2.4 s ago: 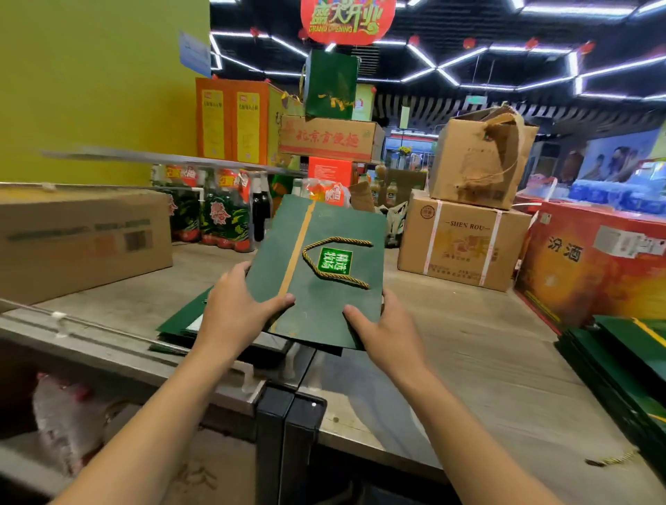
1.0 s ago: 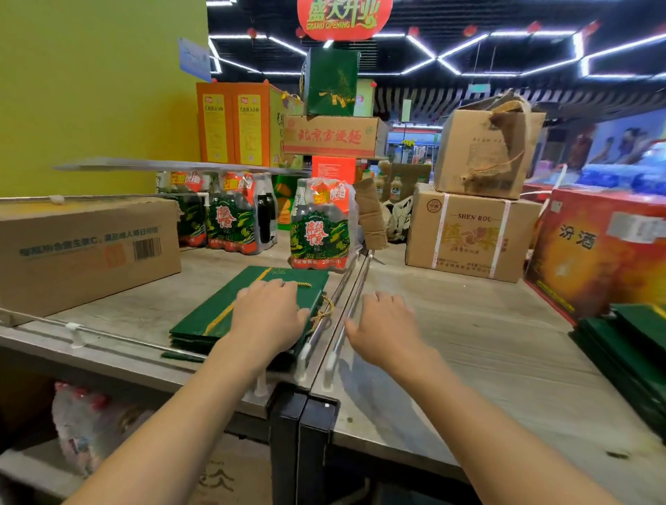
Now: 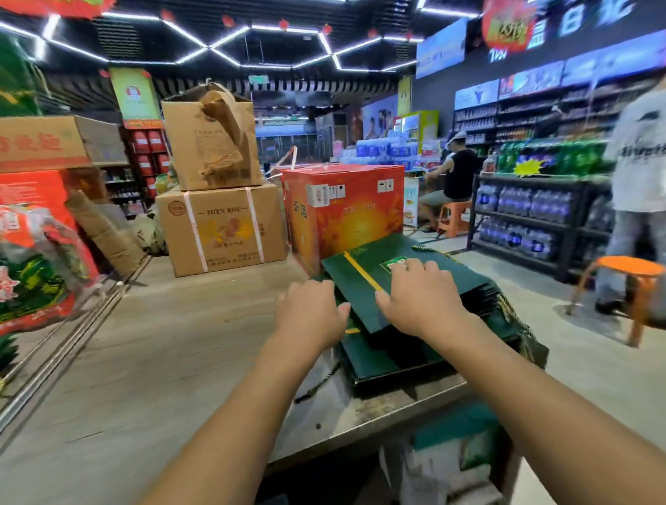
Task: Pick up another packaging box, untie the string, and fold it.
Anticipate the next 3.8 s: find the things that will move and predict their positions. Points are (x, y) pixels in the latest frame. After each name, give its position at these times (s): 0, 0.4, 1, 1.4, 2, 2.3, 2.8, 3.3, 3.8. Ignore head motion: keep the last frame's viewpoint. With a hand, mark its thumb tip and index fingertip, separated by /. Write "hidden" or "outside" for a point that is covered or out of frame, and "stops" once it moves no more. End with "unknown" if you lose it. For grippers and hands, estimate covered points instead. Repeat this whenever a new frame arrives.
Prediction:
green paper gift bag with gold rope handles: (393, 276) (396, 277) (343, 245) (228, 246) (116, 372) (119, 387) (130, 382) (136, 377) (136, 375)
left hand: (348, 301)/(330, 293) (395, 307)/(354, 304) (339, 268)/(289, 256) (232, 271)/(179, 250) (135, 382)/(95, 373) (133, 390)/(89, 408) (161, 350)/(149, 328) (205, 331)/(212, 323) (201, 328)/(195, 303)
right hand: (377, 289)/(398, 272) (422, 281)/(459, 272) (372, 272)/(418, 247) (293, 257)/(322, 253) (196, 360)/(226, 353) (224, 347)/(239, 352) (217, 326)/(217, 337) (203, 329)/(210, 322) (219, 323)/(217, 325)

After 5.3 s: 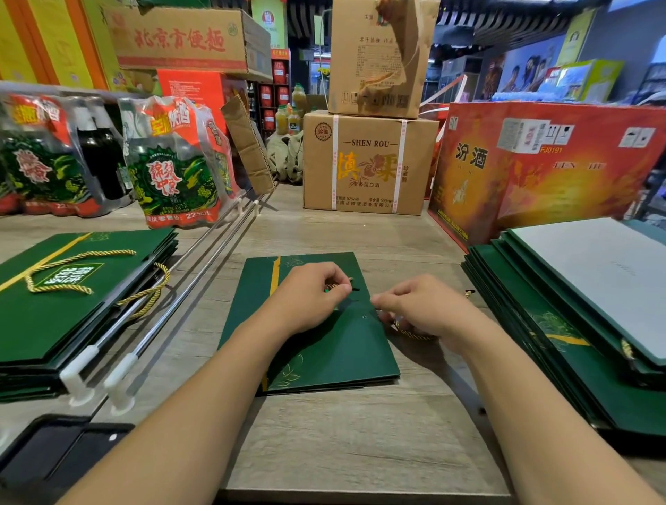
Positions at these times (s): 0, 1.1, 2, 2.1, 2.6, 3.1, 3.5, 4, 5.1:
green paper gift bag with gold rope handles: (312, 325) (317, 312) (321, 309) (323, 309) (342, 317) (349, 307) (358, 273) (363, 202) (341, 329)
left hand: (350, 283)/(349, 288) (369, 284)/(357, 286) (354, 274)/(354, 281) (359, 278)/(358, 286) (342, 281)/(333, 293) (328, 275)/(322, 256) (301, 254)/(301, 254) (247, 188)/(282, 214) (323, 316)/(321, 314)
right hand: (371, 297)/(378, 317) (372, 286)/(368, 294) (376, 273)/(361, 291) (382, 261)/(368, 292) (382, 276)/(388, 292) (403, 267)/(401, 281) (417, 249)/(427, 237) (436, 221)/(431, 218) (405, 294)/(385, 278)

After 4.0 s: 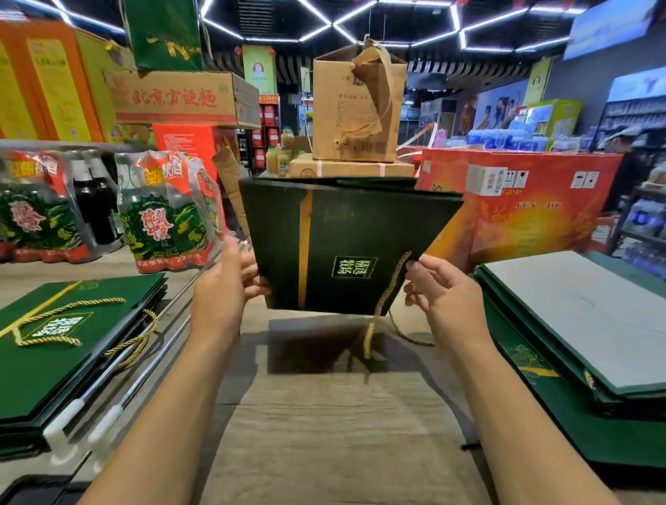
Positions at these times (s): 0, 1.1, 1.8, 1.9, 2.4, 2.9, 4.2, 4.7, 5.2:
green paper gift bag with gold rope handles: (341, 248) (328, 369) (321, 377) (319, 376) (315, 376) (313, 377) (311, 375) (314, 360) (306, 354)
left hand: (234, 240)/(267, 260) (309, 357)/(308, 355) (359, 345)/(365, 309) (362, 342)/(368, 312) (356, 333)/(357, 318) (361, 335)/(358, 310) (346, 344)/(348, 348) (346, 328)/(355, 326) (359, 338)/(360, 338)
right hand: (410, 263)/(405, 261) (388, 331)/(368, 316) (359, 331)/(353, 325) (360, 337)/(358, 328) (373, 332)/(370, 330) (368, 326)/(366, 326) (370, 348)/(379, 361) (365, 341)/(365, 345) (358, 336)/(361, 341)

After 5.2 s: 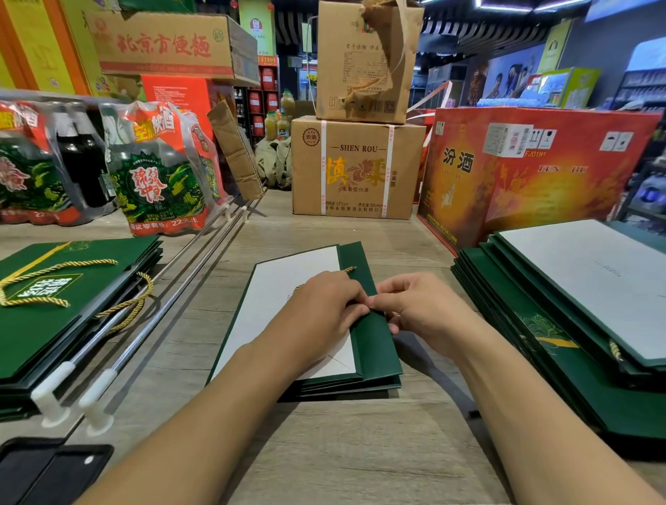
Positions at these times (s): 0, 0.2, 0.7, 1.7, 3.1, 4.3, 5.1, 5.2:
green paper gift bag with gold rope handles: (310, 321) (308, 315) (304, 329) (317, 328) (328, 333) (325, 310) (152, 250) (127, 249)
left hand: (367, 305)/(367, 305) (361, 297)/(363, 299) (358, 297)/(355, 299) (364, 283)/(358, 299) (327, 315)/(306, 288) (324, 357)/(371, 283) (78, 273)/(58, 246) (29, 282)/outside
right hand: (366, 303)/(369, 308) (377, 302)/(358, 299) (359, 299)/(340, 285) (368, 286)/(364, 305) (342, 316)/(356, 286) (376, 249)/(369, 271) (230, 300)/(238, 286) (203, 294)/(224, 278)

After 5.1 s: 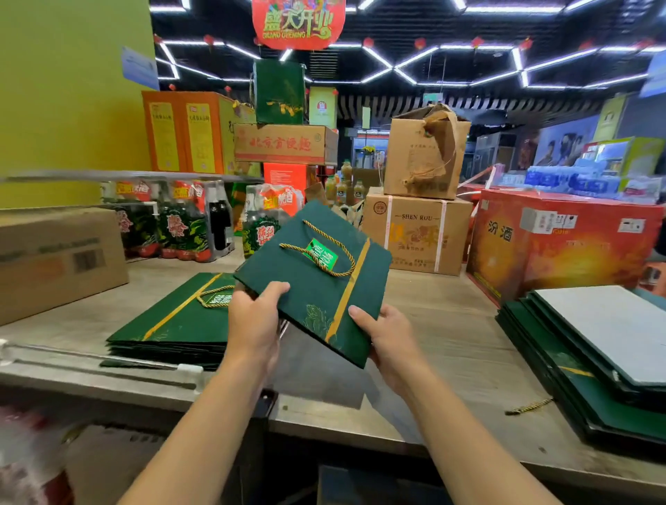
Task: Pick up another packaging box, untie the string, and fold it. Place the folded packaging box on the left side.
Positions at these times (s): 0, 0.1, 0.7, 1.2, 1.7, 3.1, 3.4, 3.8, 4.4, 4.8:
green paper gift bag with gold rope handles: (315, 279) (303, 277) (210, 286) (207, 303) (214, 302) hidden hidden hidden (213, 303) (213, 303)
green paper gift bag with white base: (609, 328) (609, 328) hidden hidden hidden (664, 338) (644, 336) (617, 310) (589, 244) (458, 268)
left hand: (288, 287)/(282, 273) (264, 289)/(248, 272) (157, 302)/(130, 286) (151, 316)/(132, 316) (203, 303)/(185, 286) (640, 346)/(602, 358) (624, 353)/(571, 355) (592, 344)/(552, 313) (537, 301)/(504, 271) (442, 297)/(406, 275)
right hand: (349, 312)/(350, 305) (334, 307)/(341, 300) (226, 308)/(245, 296) (210, 323)/(247, 307) (266, 307)/(290, 296) outside outside outside outside (507, 297)/(526, 281)

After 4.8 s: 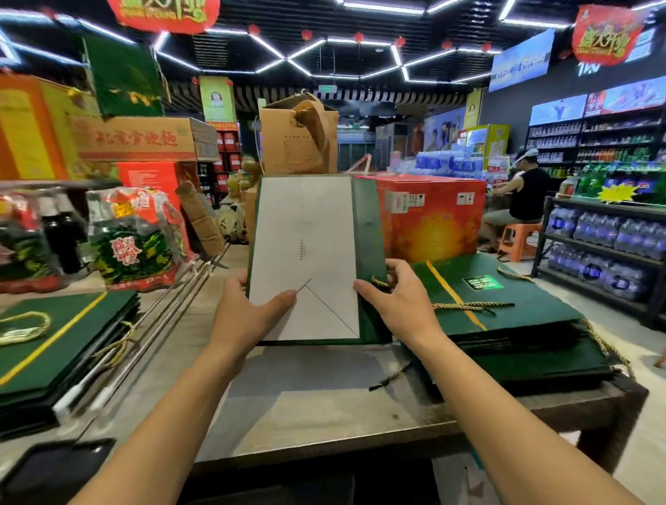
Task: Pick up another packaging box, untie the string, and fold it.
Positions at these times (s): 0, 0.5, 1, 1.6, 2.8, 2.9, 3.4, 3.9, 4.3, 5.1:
green paper gift bag with white base: (315, 258) (239, 341) (240, 355) (246, 361) (243, 360) (243, 360) (242, 360) (242, 361) (244, 364) (240, 356)
left hand: (294, 291)/(260, 274) (216, 352)/(178, 346) (228, 355)/(198, 331) (264, 319)/(268, 320) (267, 301)/(271, 310) (261, 299)/(265, 306) (265, 297)/(266, 300) (267, 306)/(270, 309) (258, 313)/(261, 316) (265, 299)/(267, 302)
right hand: (355, 280)/(375, 261) (302, 344)/(301, 341) (297, 311)/(295, 316) (294, 309)/(296, 307) (290, 310)/(291, 313) (291, 314)/(291, 312) (287, 313)/(285, 311) (294, 302)/(290, 308) (290, 304)/(291, 317) (285, 310)/(283, 309)

